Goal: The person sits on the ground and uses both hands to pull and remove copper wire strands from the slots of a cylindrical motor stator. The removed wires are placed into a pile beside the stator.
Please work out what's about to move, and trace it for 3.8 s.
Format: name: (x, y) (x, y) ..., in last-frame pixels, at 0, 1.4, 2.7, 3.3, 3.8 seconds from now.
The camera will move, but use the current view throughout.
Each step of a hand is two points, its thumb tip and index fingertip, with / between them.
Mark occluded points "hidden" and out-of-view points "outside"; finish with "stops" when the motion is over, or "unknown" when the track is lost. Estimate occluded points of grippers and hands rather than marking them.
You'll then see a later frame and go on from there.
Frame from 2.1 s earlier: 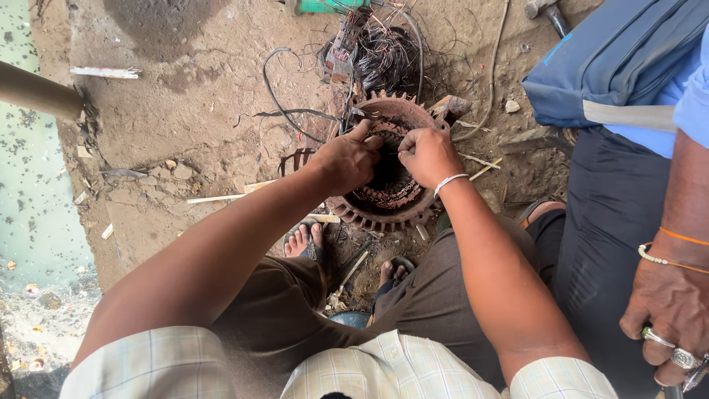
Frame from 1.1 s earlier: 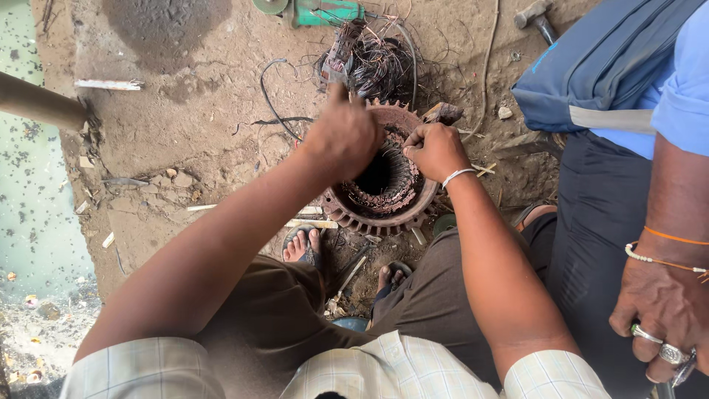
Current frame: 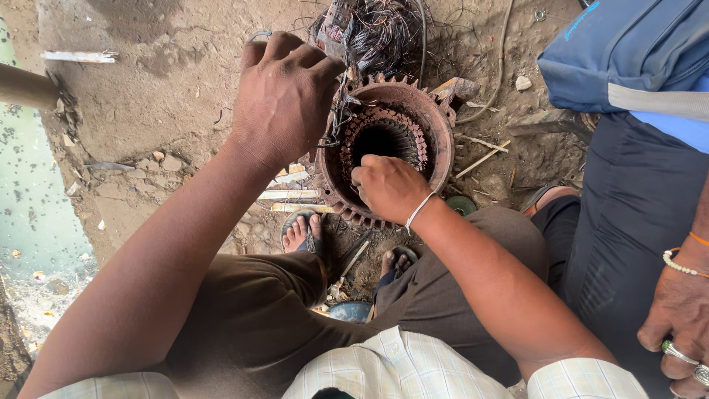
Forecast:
short copper wire strand: hidden (388, 187) (392, 203) stops
left hand: (335, 76)/(337, 62) (343, 92)/(349, 71) (339, 96)/(351, 80) stops
right hand: (364, 186)/(365, 184) (396, 192)/(400, 186) (403, 210)/(407, 206) (400, 217)/(399, 214) (410, 214)/(404, 212)

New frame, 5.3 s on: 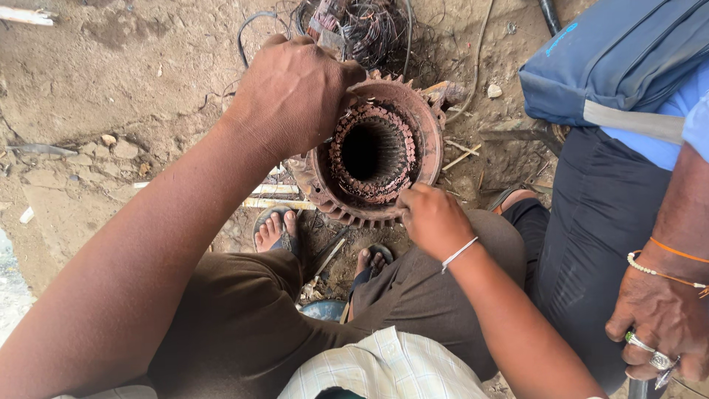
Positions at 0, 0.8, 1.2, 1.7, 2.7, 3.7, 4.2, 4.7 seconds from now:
short copper wire strand: (392, 205) (396, 201) hidden hidden hidden (396, 183) (433, 108) (451, 106)
left hand: (336, 88)/(344, 81) (340, 90)/(340, 83) (342, 96)/(350, 80) (350, 102)/(356, 80) (341, 100)/(344, 85) (338, 84)/(338, 63) (422, 97)/(468, 1) unknown
right hand: (408, 212)/(405, 204) (404, 207)/(407, 204) (384, 213)/(385, 207) (373, 217)/(376, 212) (369, 211)/(370, 211) (404, 189)/(402, 179) (447, 113)/(447, 109) (464, 106)/(467, 102)

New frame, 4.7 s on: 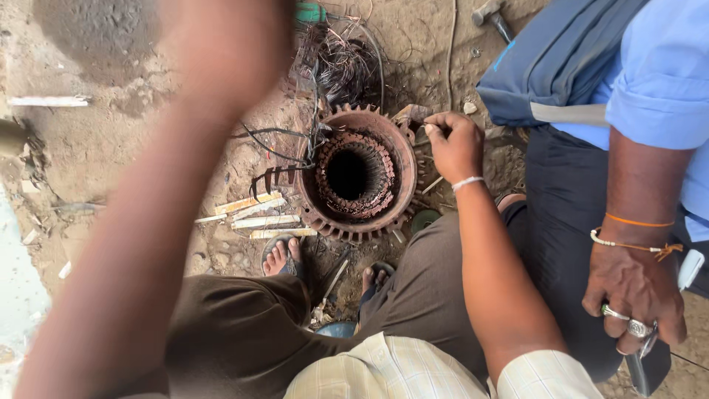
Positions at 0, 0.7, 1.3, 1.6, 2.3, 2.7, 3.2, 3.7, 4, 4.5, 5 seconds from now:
short copper wire strand: (420, 125) (419, 112) (420, 112) (419, 111) (411, 113) (397, 129) (387, 122) (399, 121) (407, 120) (386, 110) (400, 111)
right hand: (431, 124)/(433, 120) (426, 116)/(428, 112) (427, 116)/(429, 113) (426, 116)/(428, 114) (419, 118)/(421, 114) (408, 132)/(412, 126) (396, 128)/(398, 127) (382, 130)/(374, 127) (415, 126)/(418, 124) (396, 112)/(394, 109) (400, 109)/(405, 108)

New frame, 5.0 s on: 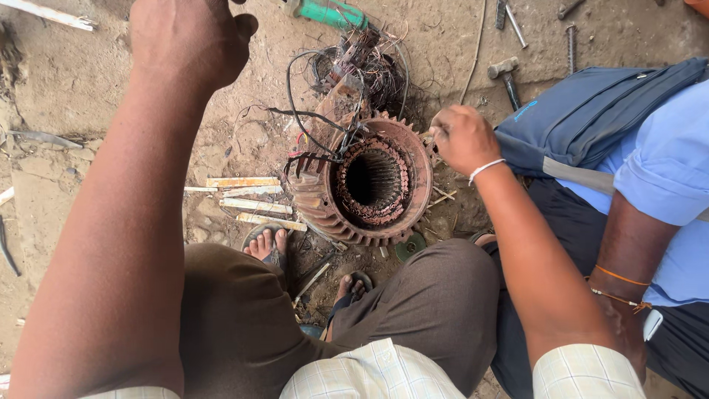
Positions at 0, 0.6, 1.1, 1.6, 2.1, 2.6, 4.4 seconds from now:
short copper wire strand: (428, 132) (391, 113) (392, 117) hidden hidden hidden hidden
left hand: (246, 22)/outside (261, 28)/(245, 7) (266, 28)/(252, 5) (268, 26)/(253, 0) (272, 24)/(258, 1) (276, 26)/(264, 1) (286, 31)/(273, 5)
right hand: (429, 130)/(432, 130) (400, 116)/(397, 110) (403, 117)/(401, 116) (410, 116)/(407, 113) (406, 116)/(403, 113) (406, 114)/(394, 116) (422, 131)/(420, 125)

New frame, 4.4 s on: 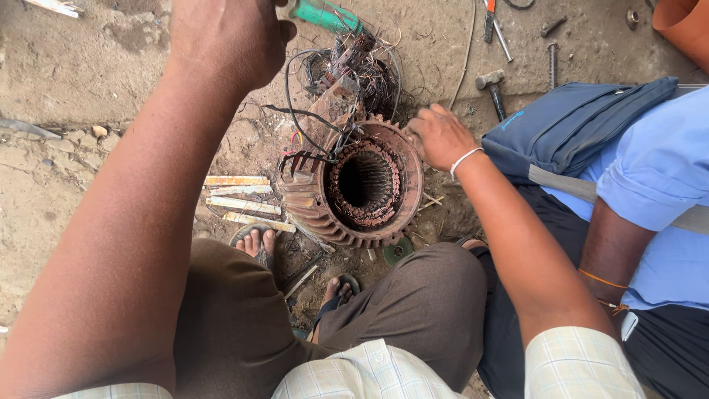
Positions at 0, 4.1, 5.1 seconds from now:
right hand: (414, 136)/(412, 130) (422, 143)/(424, 142) (347, 186)/(351, 185)

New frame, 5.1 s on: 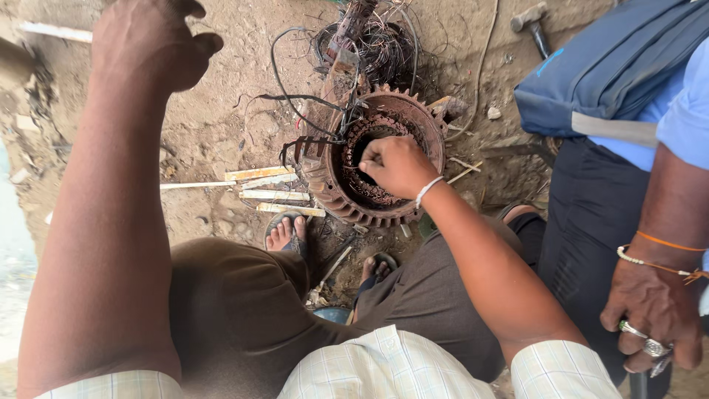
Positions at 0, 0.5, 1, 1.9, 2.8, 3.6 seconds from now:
short copper wire strand: (353, 167) (343, 175) (332, 157) (341, 149) (372, 144) (353, 141)
left hand: (221, 42)/(198, 12) (231, 47)/(206, 16) (238, 51)/(214, 22) (239, 44)/(215, 11) (213, 7)/outside (216, 11)/outside
right hand: (363, 165)/(367, 163) (355, 182)/(355, 181) (344, 162)/(348, 160) (353, 153)/(360, 153) (385, 143)/(389, 143) (354, 143)/(359, 140)

